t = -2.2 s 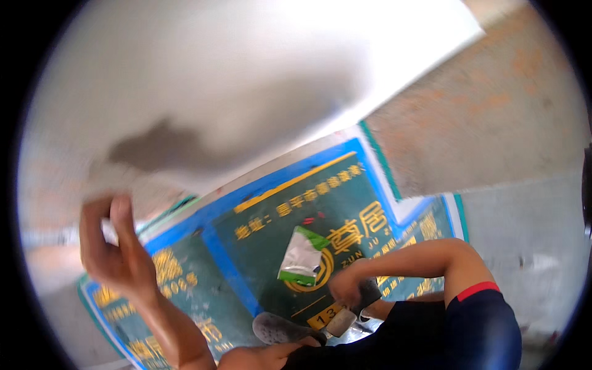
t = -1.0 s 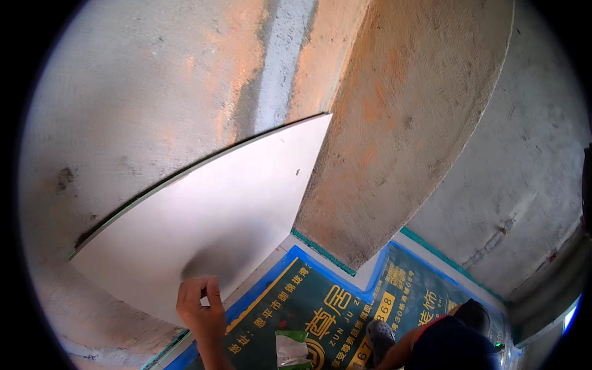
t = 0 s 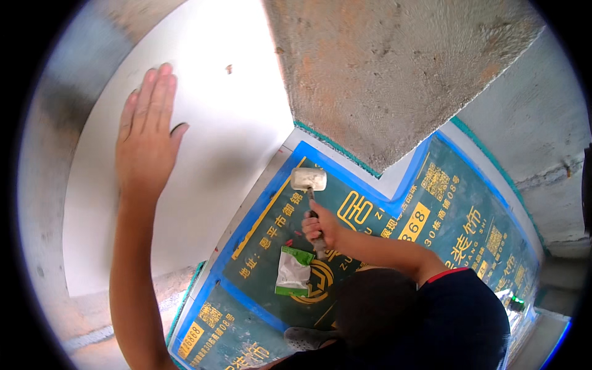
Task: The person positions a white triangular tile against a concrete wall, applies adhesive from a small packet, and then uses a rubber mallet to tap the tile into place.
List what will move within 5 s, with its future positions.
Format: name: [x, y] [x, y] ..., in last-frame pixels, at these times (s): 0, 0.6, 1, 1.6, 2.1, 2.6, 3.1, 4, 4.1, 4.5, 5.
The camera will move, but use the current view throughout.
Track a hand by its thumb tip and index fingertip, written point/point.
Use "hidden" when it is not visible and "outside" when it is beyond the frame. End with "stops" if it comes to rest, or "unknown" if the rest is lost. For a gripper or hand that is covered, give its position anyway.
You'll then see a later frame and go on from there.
white rubber mallet: [309, 183] [290, 153] [287, 134] [245, 91] [305, 59] [264, 90] [262, 70] [270, 53] [270, 57] [264, 168] [258, 222]
left hand: [179, 127]/[171, 80] [185, 115]/[172, 69] [183, 124]/[171, 79] [184, 128]/[176, 82] unknown
right hand: [311, 203]/[313, 218] [273, 166]/[278, 180] [276, 161]/[278, 178] [253, 138]/[254, 151] [292, 105]/[286, 123] [266, 123]/[266, 136] [264, 97]/[264, 110] [276, 89]/[283, 105] [280, 93]/[291, 108] [293, 149]/[305, 138] [256, 200]/[262, 186]

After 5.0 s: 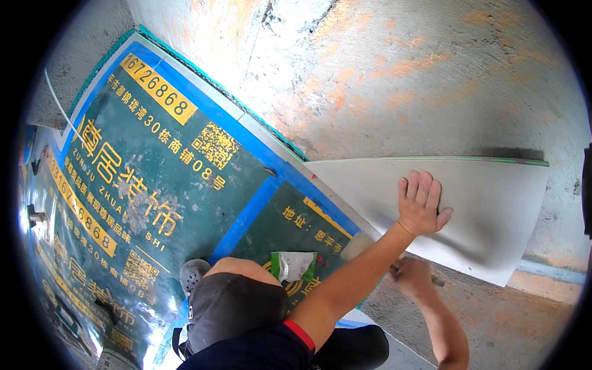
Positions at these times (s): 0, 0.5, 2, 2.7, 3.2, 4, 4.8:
white rubber mallet: [359, 248] [406, 255] [461, 268] [384, 272] [354, 277] [385, 257] [391, 268]
left hand: [449, 208]/[433, 179] [446, 206]/[429, 178] [437, 193]/[418, 164] [467, 247]/[493, 254] [470, 254]/[492, 265] [481, 239]/[494, 262] [470, 251]/[492, 261]
right hand: [393, 265]/[397, 265] [410, 266]/[418, 264] [470, 301]/[477, 302] [361, 286]/[346, 287] [338, 291]/[322, 297] [383, 237]/[378, 244] [390, 245]/[380, 247]

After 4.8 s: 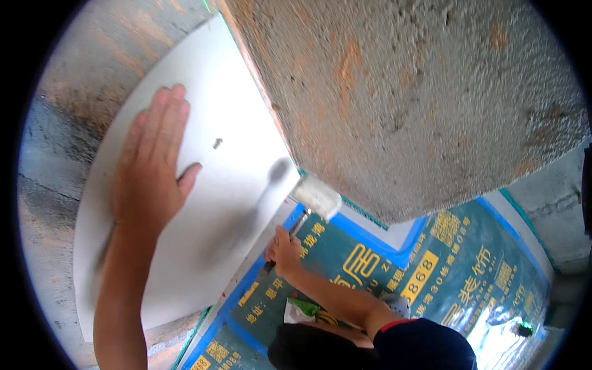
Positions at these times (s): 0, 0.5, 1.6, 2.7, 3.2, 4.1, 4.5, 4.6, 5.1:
white rubber mallet: [315, 199] [294, 166] [282, 145] [315, 116] [341, 156] [276, 136] [254, 140] [306, 143] [270, 133]
left hand: [192, 164]/[183, 104] [194, 163]/[189, 107] [195, 160]/[193, 107] [187, 186]/[170, 141] [188, 187]/[169, 141] [188, 191]/[169, 143] [191, 192]/[172, 143] [191, 194]/[173, 145] [139, 248]/[98, 239]
right hand: [274, 217]/[274, 236] [268, 204]/[271, 212] [262, 176]/[265, 184] [281, 156]/[270, 176] [278, 175]/[271, 187] [266, 181]/[259, 196] [263, 178]/[259, 198] [279, 176]/[264, 197] [274, 169]/[277, 188]

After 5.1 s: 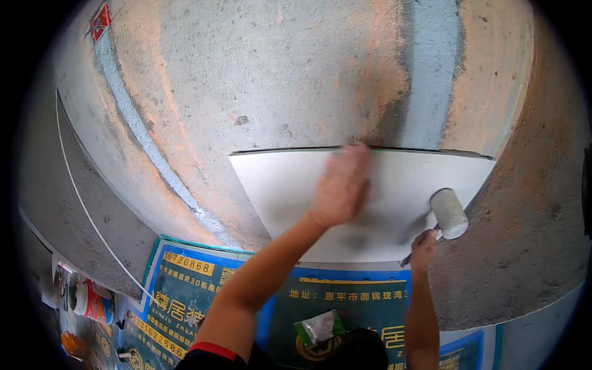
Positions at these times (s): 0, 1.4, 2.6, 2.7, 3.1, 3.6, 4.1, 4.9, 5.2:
white rubber mallet: [448, 215] [432, 263] [393, 258] [388, 248] [336, 272] [329, 260] [387, 229] [376, 248] [359, 279]
left hand: [371, 185]/[370, 154] [276, 176]/[244, 179] [290, 176]/[255, 178] [290, 176]/[256, 178] [290, 175]/[257, 177] [290, 177]/[256, 179] [292, 179]/[254, 181] [273, 186]/[245, 188] [273, 185]/[245, 186]
right hand: [432, 233]/[421, 243] [454, 257]/[462, 250] [389, 262]/[403, 253] [383, 256]/[395, 249] [359, 265]/[372, 259] [361, 260]/[366, 249] [377, 237]/[398, 228] [411, 215]/[441, 195] [407, 236]/[435, 210]

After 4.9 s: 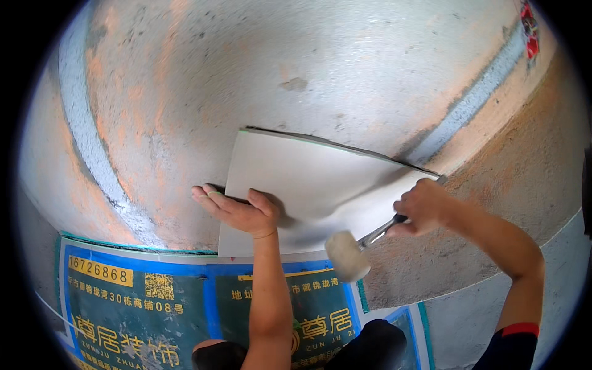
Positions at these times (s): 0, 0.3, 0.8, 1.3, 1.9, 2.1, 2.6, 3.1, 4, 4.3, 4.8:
white rubber mallet: [351, 254] [347, 286] [353, 270] [347, 225] [365, 280] [358, 270] [375, 275] [397, 255] [345, 239] [344, 252] [333, 253]
right hand: [392, 227]/[411, 210] [394, 246]/[410, 224] [391, 243]/[418, 212] [385, 207]/[422, 184] [360, 298]/[355, 304] [350, 290]/[342, 302] [369, 251]/[354, 250] [384, 235]/[372, 238] [337, 254]/[323, 265] [336, 255]/[325, 254] [325, 259]/[313, 263]

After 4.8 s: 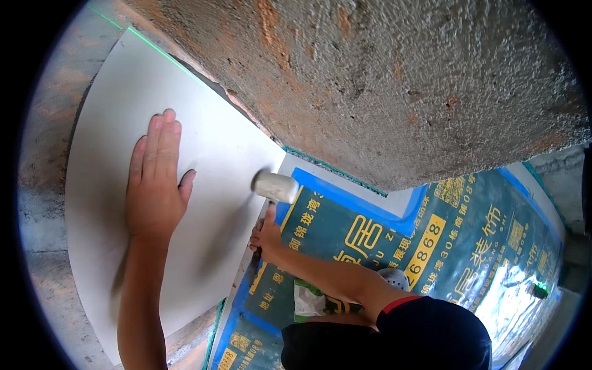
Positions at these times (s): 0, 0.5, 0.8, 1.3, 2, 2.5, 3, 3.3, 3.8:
white rubber mallet: [275, 189] [272, 193] [270, 190] [284, 197] [263, 182] [249, 155] [211, 127] [196, 115] [283, 113]
left hand: [188, 174]/[174, 125] [181, 187]/[165, 139] unknown
right hand: [275, 204]/[268, 227] [273, 208]/[265, 233] [271, 206]/[266, 233] [280, 210]/[270, 234] [276, 214]/[274, 236] [218, 193]/[231, 204] [204, 173]/[218, 189] [205, 156]/[216, 178] [207, 168]/[224, 167]

